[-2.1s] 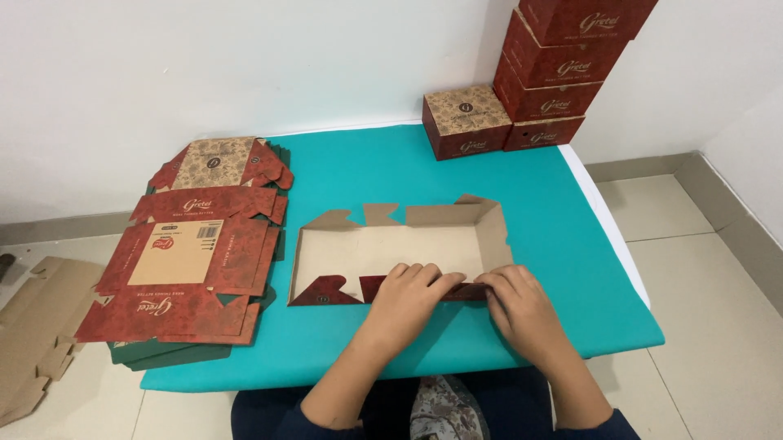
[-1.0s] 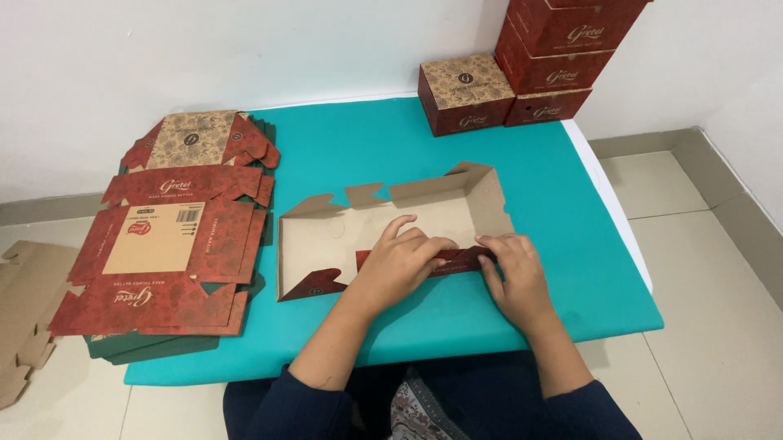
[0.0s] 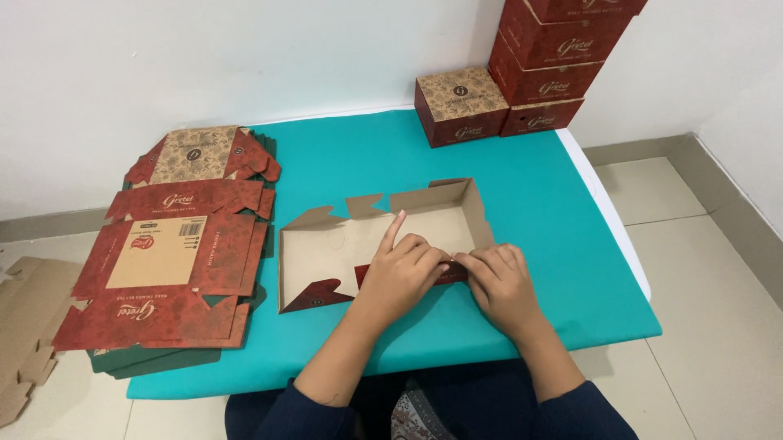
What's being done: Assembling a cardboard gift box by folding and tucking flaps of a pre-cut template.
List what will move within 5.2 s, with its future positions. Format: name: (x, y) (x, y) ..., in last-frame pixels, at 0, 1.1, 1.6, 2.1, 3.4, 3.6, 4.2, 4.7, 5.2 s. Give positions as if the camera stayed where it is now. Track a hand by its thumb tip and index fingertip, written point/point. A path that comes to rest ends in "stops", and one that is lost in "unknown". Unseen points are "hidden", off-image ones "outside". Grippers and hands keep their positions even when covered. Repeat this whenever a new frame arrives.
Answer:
red cardboard gift box with patterned tan lid: (387, 242) (385, 215) (382, 214) (390, 208) (391, 209) (390, 211) (389, 205) (391, 199) (386, 197)
left hand: (446, 263)/(442, 257) (378, 251)/(381, 244) (377, 253)/(379, 246) (392, 243)/(392, 241) (397, 238)/(394, 240) (397, 239)/(393, 240) (414, 241)/(418, 238) (402, 235)/(412, 232) (407, 238)/(417, 239)
right hand: (467, 265)/(456, 255) (455, 237)/(444, 229) (457, 231)/(446, 225) (456, 235)/(444, 229) (451, 243)/(445, 234) (453, 242)/(449, 230) (452, 242)/(450, 237) (448, 243)/(447, 241) (444, 244)/(442, 245)

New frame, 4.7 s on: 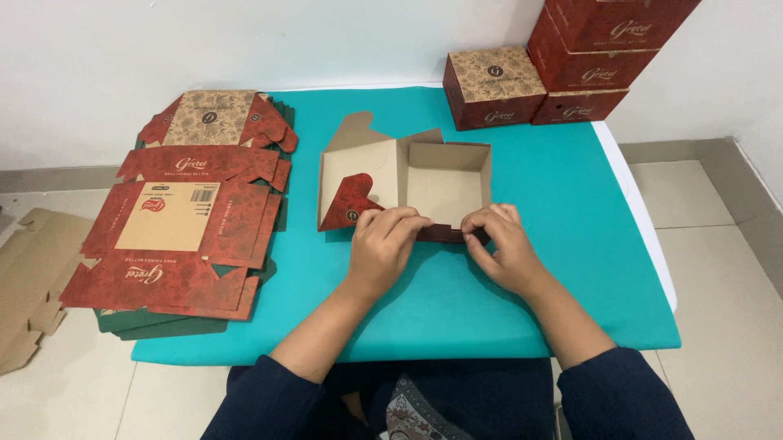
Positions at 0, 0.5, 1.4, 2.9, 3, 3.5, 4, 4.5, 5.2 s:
red cardboard gift box with patterned tan lid: (410, 183) (405, 181) (426, 192) (447, 190) stops
left hand: (418, 222)/(429, 220) (424, 226)/(434, 228) (435, 261)/(403, 207) (409, 238)/(409, 223) (407, 238)/(408, 224) (406, 237)/(409, 225) (408, 244)/(413, 231) (411, 240)/(411, 227) (410, 241)/(405, 232)
right hand: (466, 234)/(464, 232) (461, 235)/(459, 235) (495, 203)/(485, 196) (448, 228)/(446, 211) (450, 227)/(448, 213) (439, 229)/(434, 215) (437, 236)/(430, 225) (441, 232)/(433, 215) (448, 238)/(430, 215)

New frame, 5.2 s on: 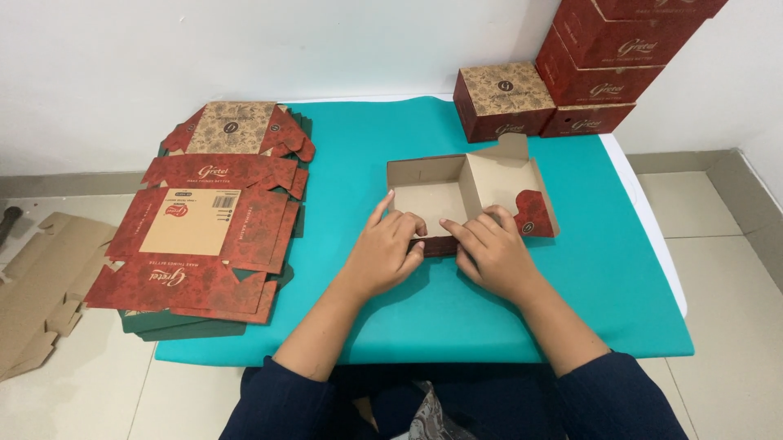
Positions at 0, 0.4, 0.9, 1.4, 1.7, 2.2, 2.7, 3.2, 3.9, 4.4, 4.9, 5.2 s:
red cardboard gift box with patterned tan lid: (464, 196) (462, 196) (452, 202) (428, 211) (432, 209) (433, 200) (442, 211) (441, 217) (439, 207) stops
left hand: (424, 243)/(419, 234) (427, 240)/(423, 236) (376, 203)/(383, 180) (381, 213)/(380, 176) (382, 207)/(381, 176) (387, 207)/(381, 173) (410, 223)/(382, 161) (401, 215)/(389, 168) (399, 213)/(389, 167) (398, 216)/(396, 180) (400, 235)/(396, 191) (400, 232)/(401, 213)
right hand: (460, 241)/(444, 219) (458, 241)/(442, 221) (455, 247)/(447, 241) (487, 224)/(471, 219) (512, 170)/(498, 168) (487, 156)/(486, 146) (490, 197)/(490, 167) (494, 214)/(493, 176) (487, 209)/(483, 170) (493, 210)/(480, 194) (484, 224)/(482, 203) (484, 221)/(483, 218)

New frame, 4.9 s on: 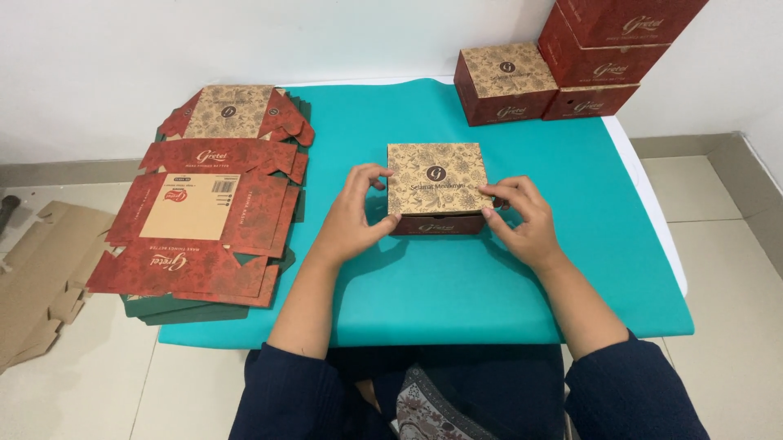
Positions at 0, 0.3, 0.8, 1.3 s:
left hand: (397, 220)/(392, 174) (397, 216)/(398, 197) (394, 215)/(395, 204) (392, 205)/(397, 197)
right hand: (482, 208)/(481, 186) (482, 205)/(482, 201) (478, 208)/(481, 205) (478, 208)/(478, 209)

